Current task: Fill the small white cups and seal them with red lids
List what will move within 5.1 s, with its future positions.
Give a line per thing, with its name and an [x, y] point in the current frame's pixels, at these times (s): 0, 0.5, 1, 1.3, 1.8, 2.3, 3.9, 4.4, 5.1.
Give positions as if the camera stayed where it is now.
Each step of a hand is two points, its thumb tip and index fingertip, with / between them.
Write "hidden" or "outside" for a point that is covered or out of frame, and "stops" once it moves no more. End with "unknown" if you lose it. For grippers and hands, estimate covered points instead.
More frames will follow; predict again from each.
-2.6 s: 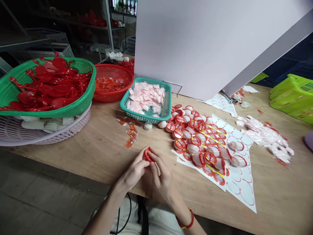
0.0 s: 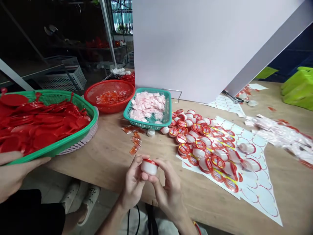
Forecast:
small white cup with red lid: [149, 166] [153, 167] [146, 171] [149, 168] [175, 153] [177, 146] hidden hidden hidden
small white cup: [151, 133] [151, 133] [151, 133] [151, 133] [151, 133] hidden [143, 159] [138, 173] [108, 168]
left hand: [147, 175]/[149, 158] [154, 169]/[156, 160] [62, 145]/[76, 136] [146, 162]/[147, 158] [151, 143]/[150, 137] [152, 136]/[154, 133] [141, 158]/[147, 155] [137, 166]/[141, 165] [102, 162]/[100, 155]
right hand: [153, 175]/[153, 162] [156, 173]/[154, 160] [148, 179]/[147, 166] [149, 175]/[148, 165] [174, 157]/[171, 155] [178, 151]/[174, 147] [145, 169]/[139, 162] [151, 164]/[146, 161] [150, 162]/[146, 155]

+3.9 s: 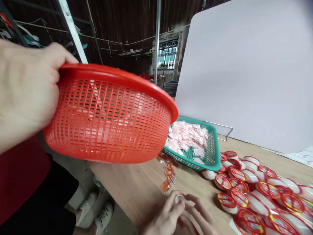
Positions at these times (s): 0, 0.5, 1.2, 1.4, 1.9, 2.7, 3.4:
small white cup: [179, 200] [172, 217] [138, 192] [135, 182] [138, 173] [153, 179] [120, 173]
left hand: [180, 199]/[184, 197] [174, 207]/[176, 207] [138, 183]/[134, 174] [135, 174]/[132, 166] [138, 167]/[136, 161] [154, 186]/[161, 180] [126, 174]/[127, 169]
right hand: [183, 217]/[175, 202] [192, 214]/[183, 205] [188, 209]/[183, 197] [181, 203]/[176, 190] [155, 175]/[153, 176] [173, 139]/[173, 132] [170, 174]/[170, 172]

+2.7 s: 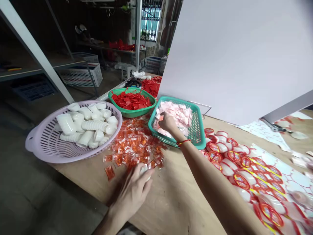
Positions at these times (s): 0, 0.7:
small white cup: [144, 171] [101, 172]
left hand: [146, 179]/[153, 170] [109, 171]/[110, 164]
right hand: [162, 122]/[161, 115] [161, 161]/[160, 158]

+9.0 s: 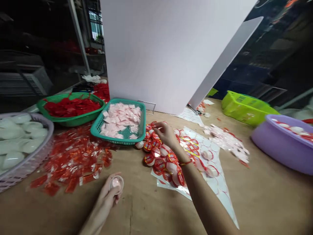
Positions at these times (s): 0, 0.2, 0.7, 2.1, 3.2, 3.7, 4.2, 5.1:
small white cup: [116, 185] [108, 187] [82, 192] [126, 188] [134, 187] [132, 187] [133, 186] [134, 184]
pale pink packet: [116, 183] [108, 186] [82, 191] hidden hidden hidden hidden hidden
orange sachet: hidden hidden [106, 163] [127, 187] [135, 186] [132, 186] [133, 185] [135, 183]
left hand: [121, 183]/[120, 174] [113, 188]/[114, 177] [87, 191]/[91, 180] [133, 189]/[130, 177] [143, 186]/[136, 177] [140, 186]/[133, 178] unknown
right hand: [155, 129]/[153, 127] [130, 127]/[126, 125] [109, 163]/[109, 166] [136, 192]/[129, 186] [180, 168]/[178, 161] [165, 172]/[158, 163] [178, 146]/[173, 145] [164, 158]/[163, 152]

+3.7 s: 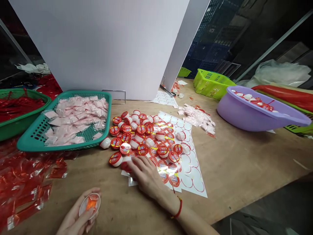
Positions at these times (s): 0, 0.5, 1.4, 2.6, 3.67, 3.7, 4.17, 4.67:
small white cup: [90, 205] [90, 204] [91, 202] [93, 220] [87, 225] [88, 225] [88, 226] [85, 232]
red lid with printed label: hidden hidden [132, 154] [96, 211] [94, 215] [93, 214] [89, 214] [87, 228]
right hand: [134, 171]/[126, 162] [151, 136]/[146, 136] [129, 157]/[128, 150] [101, 217]/[96, 218] [92, 233]/[90, 216] [92, 233]/[89, 216] [100, 226]/[95, 211] outside

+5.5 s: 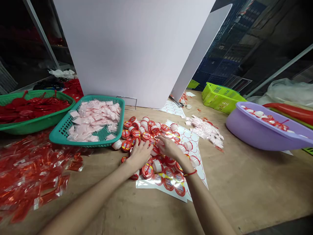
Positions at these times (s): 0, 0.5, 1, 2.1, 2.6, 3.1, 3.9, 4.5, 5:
red lid with printed label: hidden hidden hidden hidden [99, 194] [89, 200] [91, 194] hidden hidden
pair of red lids: hidden hidden hidden [177, 134] [141, 201] [95, 188] stops
left hand: [150, 155]/[155, 149] [132, 139]/[135, 141] [135, 142]/[137, 140] [149, 141]/[146, 137] [103, 186]/[106, 187] [107, 161]/[111, 150] [88, 206]/[98, 194] [43, 204]/[59, 192] [41, 209]/[56, 197]
right hand: [159, 144]/[156, 141] [150, 146]/[152, 136] [152, 147]/[150, 137] [173, 136]/[169, 130] [141, 199]/[132, 188] [120, 178]/[115, 166] [118, 197]/[112, 192] [98, 143]/[100, 135] [89, 143]/[82, 140]

